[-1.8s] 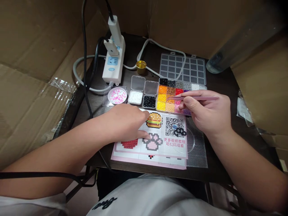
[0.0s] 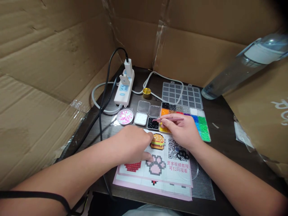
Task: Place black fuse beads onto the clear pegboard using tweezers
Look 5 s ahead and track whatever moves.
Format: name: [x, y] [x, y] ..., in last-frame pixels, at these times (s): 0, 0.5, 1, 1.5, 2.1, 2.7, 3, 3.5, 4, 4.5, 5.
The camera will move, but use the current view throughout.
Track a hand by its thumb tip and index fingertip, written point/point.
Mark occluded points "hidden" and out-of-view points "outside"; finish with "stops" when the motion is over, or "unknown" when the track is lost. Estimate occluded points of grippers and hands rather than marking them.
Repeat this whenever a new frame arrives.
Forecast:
pink tweezers: [168, 119] [211, 124] [214, 148] [217, 168] [217, 171] [216, 169] [215, 168] [215, 167] [217, 169] [220, 168] [222, 163]
right hand: [160, 120]/[157, 121] [195, 120]/[192, 119] unknown

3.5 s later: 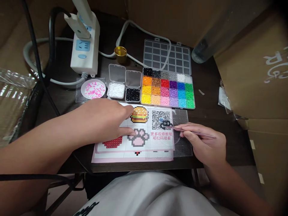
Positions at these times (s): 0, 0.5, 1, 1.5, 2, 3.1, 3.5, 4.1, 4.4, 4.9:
pink tweezers: [194, 132] [195, 133] [198, 132] [200, 127] [148, 87] [148, 91] [148, 92] [148, 92] [148, 92] [152, 91]
right hand: [181, 129]/[177, 131] [184, 130]/[183, 130] [187, 129]/[186, 128] [189, 125]/[188, 124] [138, 88]/[135, 88] [136, 93]/[134, 95] [137, 93]/[134, 95] [137, 94]/[134, 95] [137, 93]/[134, 96] [141, 92]/[140, 94]

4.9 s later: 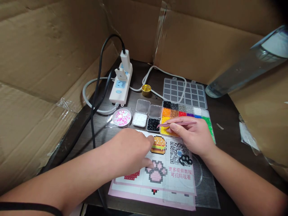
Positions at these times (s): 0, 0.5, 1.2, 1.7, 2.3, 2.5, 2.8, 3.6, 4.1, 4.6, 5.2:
pink tweezers: [177, 124] [177, 124] [205, 152] [228, 176] [226, 174] [223, 173] [222, 173] [223, 174] [221, 174] [222, 173] [222, 171]
left hand: [151, 164]/[144, 146] [151, 163]/[145, 145] [151, 162]/[145, 146] [149, 157]/[142, 144] [149, 156]/[142, 143] [149, 157]/[142, 143] [150, 158]/[142, 144] [152, 161]/[143, 145] [152, 163]/[143, 144] [151, 162]/[143, 145] [148, 157]/[142, 144]

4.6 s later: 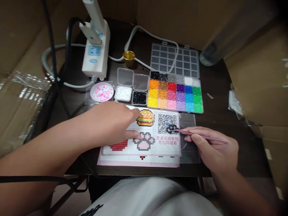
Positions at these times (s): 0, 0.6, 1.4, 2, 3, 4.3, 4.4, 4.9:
pink tweezers: [201, 136] [201, 135] [156, 93] [158, 95] [222, 125] [199, 135] stops
right hand: [188, 132]/[185, 134] [188, 132]/[185, 134] [143, 94]/[143, 96] [145, 96]/[146, 99] [205, 126]/[201, 126] [187, 133]/[184, 132] stops

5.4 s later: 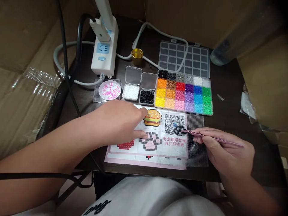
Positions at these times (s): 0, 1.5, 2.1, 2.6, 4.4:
pink tweezers: [212, 138] [240, 110] [187, 85] [165, 93] [224, 139]
right hand: [199, 136]/[199, 136] [215, 106]/[214, 103] [172, 84]/[168, 85] [154, 94]/[149, 94] [207, 135]/[206, 136]

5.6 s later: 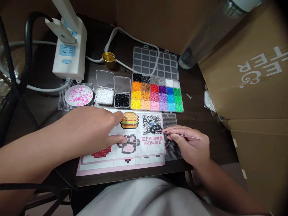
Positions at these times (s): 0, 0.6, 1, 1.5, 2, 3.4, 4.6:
left hand: [121, 137]/[112, 126] [121, 137]/[113, 126] [125, 141]/[118, 123] [121, 140]/[112, 127] [121, 138]/[113, 126] [126, 139]/[116, 123] [123, 135]/[114, 123]

